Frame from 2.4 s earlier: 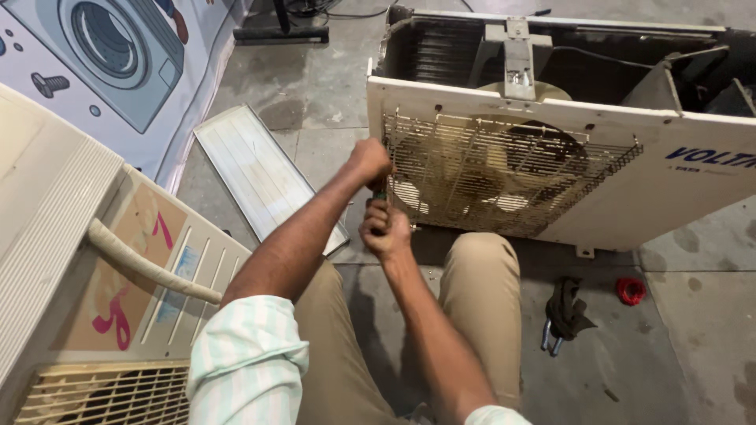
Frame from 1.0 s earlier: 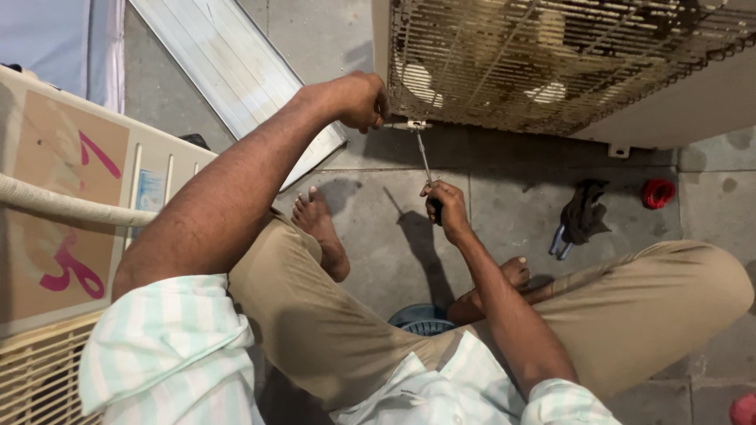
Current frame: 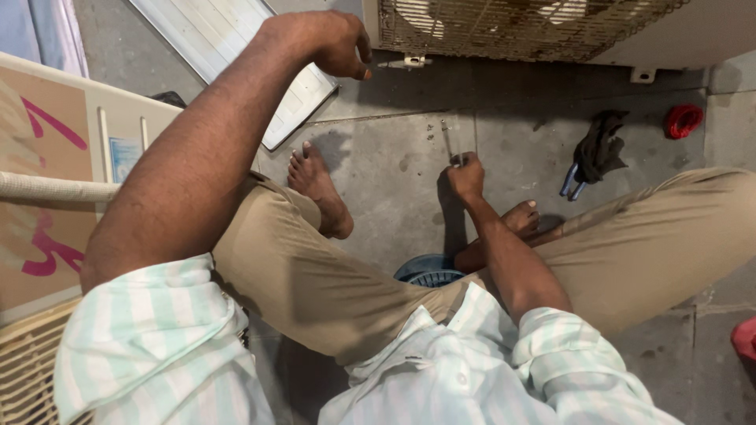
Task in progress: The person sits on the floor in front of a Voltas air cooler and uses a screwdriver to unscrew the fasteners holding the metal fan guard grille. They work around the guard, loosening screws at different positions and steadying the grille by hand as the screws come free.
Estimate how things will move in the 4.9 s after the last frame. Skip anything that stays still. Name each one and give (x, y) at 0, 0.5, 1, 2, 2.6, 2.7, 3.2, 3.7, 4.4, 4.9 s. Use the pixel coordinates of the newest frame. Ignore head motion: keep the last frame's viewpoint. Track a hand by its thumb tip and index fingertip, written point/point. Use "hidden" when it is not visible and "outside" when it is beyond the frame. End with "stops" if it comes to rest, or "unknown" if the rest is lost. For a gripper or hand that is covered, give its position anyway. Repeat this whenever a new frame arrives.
green-handled screwdriver: (452, 153) (453, 121) (458, 118) (428, 81) (443, 66) (429, 62) (405, 46) (404, 37) (366, 113) (360, 116)
left hand: (364, 78)/(364, 56) (371, 74)/(369, 54) (372, 73)/(365, 49) (385, 55)/(381, 68) (397, 55)/(402, 63) (390, 41)/(396, 46) outside outside (358, 44)/(364, 51) (359, 58)/(365, 61)
right hand: (449, 158)/(455, 149) (445, 122)/(450, 115) (445, 119)/(452, 111) (393, 71)/(396, 69) (405, 64)/(412, 62) (402, 73)/(414, 61) (397, 71)/(409, 25) (406, 69)/(411, 31) (360, 118)/(365, 108) (353, 115)/(357, 112)

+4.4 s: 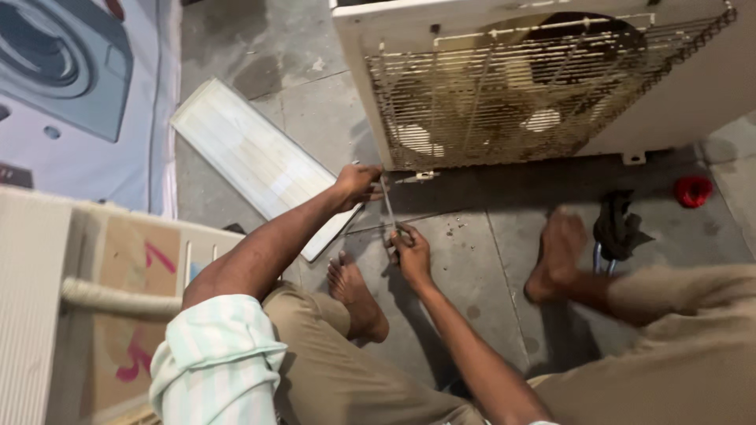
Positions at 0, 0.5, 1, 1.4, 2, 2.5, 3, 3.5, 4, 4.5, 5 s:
right hand: (387, 225)/(391, 216) (381, 223)/(385, 220) (384, 208)/(388, 207) (385, 201)/(389, 199) (386, 196)/(392, 192) (384, 203)/(387, 201) (390, 199)/(387, 208) (384, 207)/(386, 215) (386, 208)/(392, 209) stops

